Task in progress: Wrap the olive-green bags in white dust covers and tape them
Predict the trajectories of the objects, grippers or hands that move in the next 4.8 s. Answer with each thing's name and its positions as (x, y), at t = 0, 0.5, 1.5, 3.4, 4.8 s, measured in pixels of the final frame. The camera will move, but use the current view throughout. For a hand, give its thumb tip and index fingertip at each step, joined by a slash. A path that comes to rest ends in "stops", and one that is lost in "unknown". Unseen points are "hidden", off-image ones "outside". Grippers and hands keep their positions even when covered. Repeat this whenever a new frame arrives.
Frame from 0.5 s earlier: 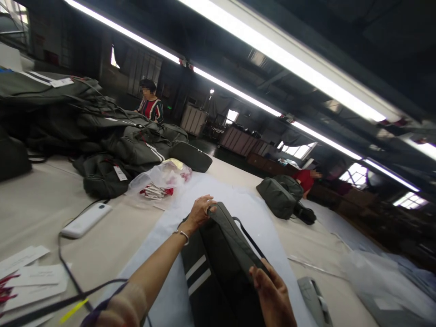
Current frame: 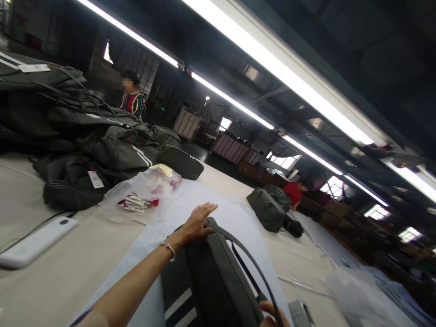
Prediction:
olive-green bag with white stripes: (211, 282) (216, 283) (212, 285) (218, 261) (236, 243)
left hand: (217, 231)/(217, 209) (216, 238)/(217, 235) (227, 224)/(219, 225) (206, 300)/(197, 284) (258, 275)/(246, 269)

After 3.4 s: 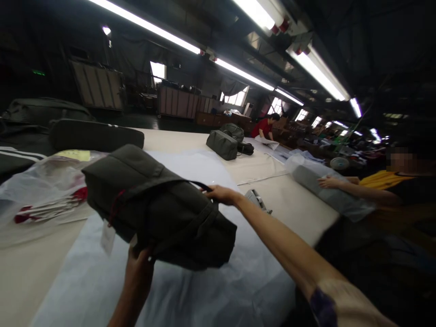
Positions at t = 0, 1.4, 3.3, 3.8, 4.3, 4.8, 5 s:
olive-green bag with white stripes: (160, 209) (189, 185) (207, 195) (196, 194) (195, 188) (198, 188) (199, 187)
left hand: (154, 241)/(147, 236) (211, 196)/(203, 198) (152, 220)/(151, 213) (189, 165)/(184, 157) (207, 170)/(201, 167) stops
right hand: (202, 199)/(197, 194) (206, 167)/(203, 168) (210, 175)/(207, 176) (208, 175)/(206, 175) (239, 168)/(236, 164) (237, 207)/(233, 200) (236, 207)/(232, 200)

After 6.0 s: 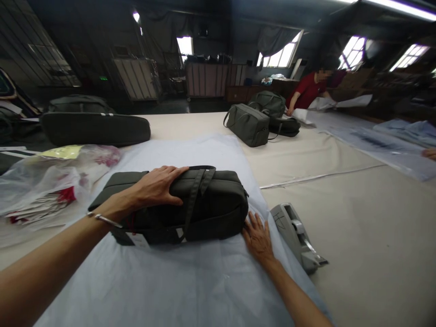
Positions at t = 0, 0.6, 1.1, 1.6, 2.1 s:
left hand: (182, 200)/(189, 169) (185, 198)/(184, 170) (186, 210)/(184, 172) unknown
right hand: (245, 230)/(243, 217) (245, 229)/(245, 218) outside outside outside

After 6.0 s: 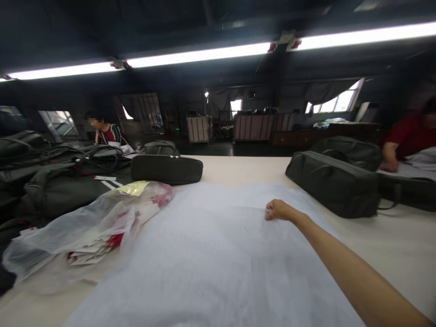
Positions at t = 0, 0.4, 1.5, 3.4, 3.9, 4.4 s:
white dust cover sheet: (218, 263) (206, 284) (226, 316) (218, 310) (226, 282) (235, 318)
right hand: (269, 219)/(270, 218) outside unknown

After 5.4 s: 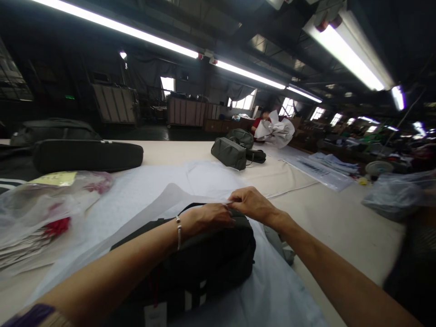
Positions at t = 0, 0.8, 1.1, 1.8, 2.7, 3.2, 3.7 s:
olive-green bag with white stripes: (181, 263) (182, 265) (183, 268) hidden (186, 285) stops
white dust cover sheet: (181, 195) (187, 202) (186, 202) (169, 208) (160, 256) (167, 253) (172, 237)
left hand: (223, 219)/(224, 228) (211, 211)/(217, 213) (208, 211)/(209, 211) unknown
right hand: (230, 205)/(228, 208) (232, 206)/(226, 209) (231, 207)/(226, 210) (232, 221)/(227, 225) (246, 245)/(236, 242) (243, 240)/(234, 237) (264, 203)/(264, 203)

